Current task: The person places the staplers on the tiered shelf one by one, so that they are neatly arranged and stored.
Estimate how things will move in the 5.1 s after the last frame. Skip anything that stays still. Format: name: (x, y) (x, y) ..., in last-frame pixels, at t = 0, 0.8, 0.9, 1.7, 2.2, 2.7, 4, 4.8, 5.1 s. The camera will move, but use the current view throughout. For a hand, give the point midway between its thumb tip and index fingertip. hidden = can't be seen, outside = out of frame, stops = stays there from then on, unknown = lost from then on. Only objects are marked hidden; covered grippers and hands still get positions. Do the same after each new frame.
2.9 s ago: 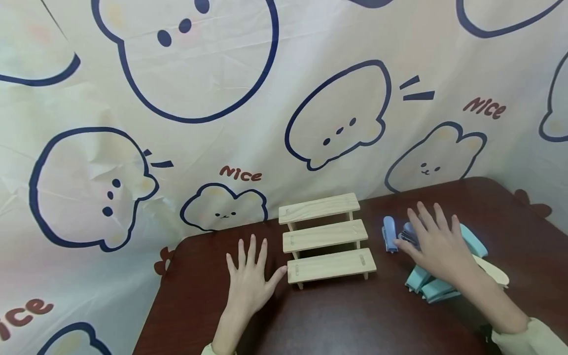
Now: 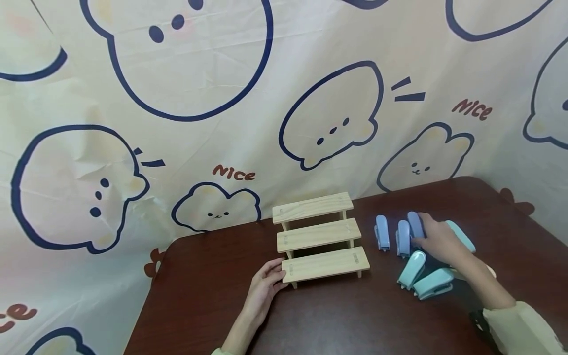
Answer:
blue stapler: (415, 227) (416, 211) (416, 209) (387, 184) (369, 179) (352, 183) (341, 189) stops

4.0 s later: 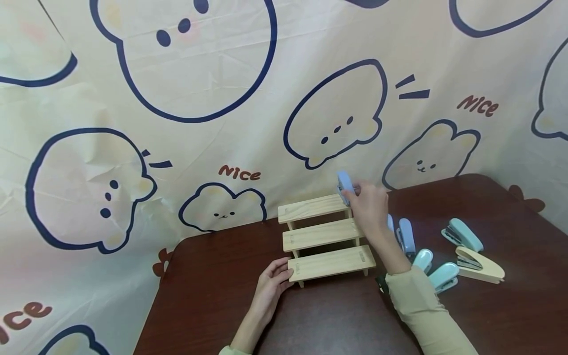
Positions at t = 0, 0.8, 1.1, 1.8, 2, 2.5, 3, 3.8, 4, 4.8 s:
right hand: (340, 189) (339, 189) (350, 187) (393, 191) (399, 196) (400, 205) (398, 217) (396, 228) (396, 228) (398, 216)

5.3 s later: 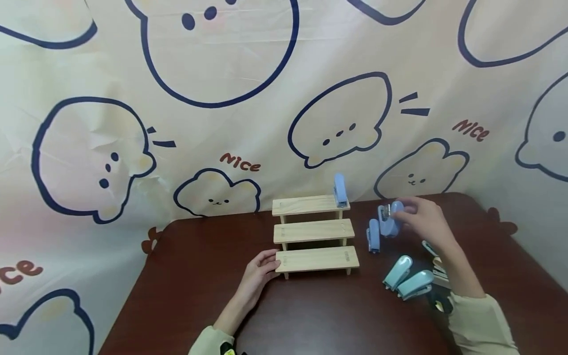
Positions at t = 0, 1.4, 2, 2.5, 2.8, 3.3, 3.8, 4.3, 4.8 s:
blue stapler: (390, 218) (326, 180) (316, 184) (313, 188) stops
right hand: (389, 206) (325, 169) (310, 175) (305, 179) (303, 184) (303, 188) (302, 188) (306, 183) (348, 178)

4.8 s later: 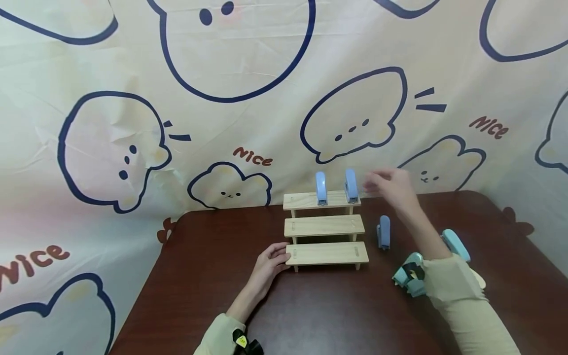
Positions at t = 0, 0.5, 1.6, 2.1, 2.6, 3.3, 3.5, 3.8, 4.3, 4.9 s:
right hand: (361, 174) (385, 192) (389, 211) (386, 217) (382, 220) (379, 222) (379, 223) stops

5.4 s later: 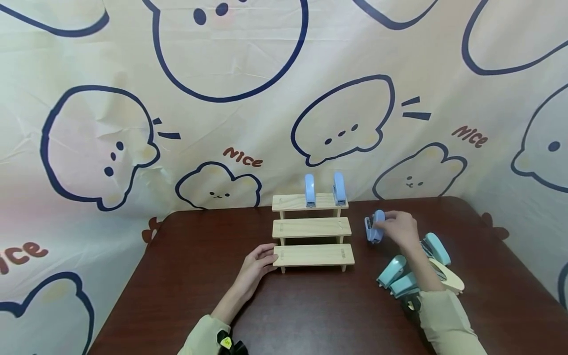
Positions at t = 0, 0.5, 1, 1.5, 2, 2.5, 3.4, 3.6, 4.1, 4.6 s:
blue stapler: (375, 227) (383, 210) (385, 196) (382, 186) (377, 178) (371, 174) (352, 167) (348, 168) (337, 169) (321, 172)
right hand: (374, 220) (382, 202) (383, 187) (382, 177) (377, 170) (371, 164) (352, 159) (348, 159) (335, 161) (319, 164)

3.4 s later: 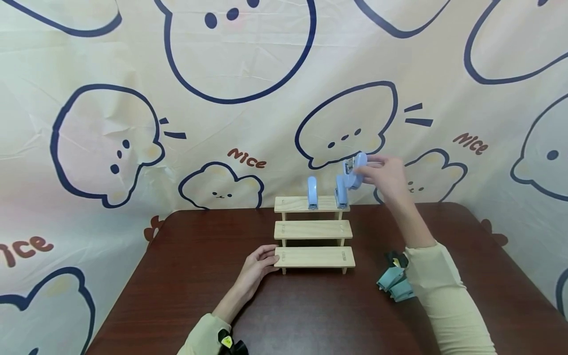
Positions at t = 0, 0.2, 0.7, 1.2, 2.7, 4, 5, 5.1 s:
blue stapler: (355, 171) (351, 171) (340, 172) (324, 175) (290, 190) (286, 192) stops
right hand: (355, 162) (351, 162) (339, 163) (323, 166) (285, 185) (277, 191) (369, 210) (377, 210)

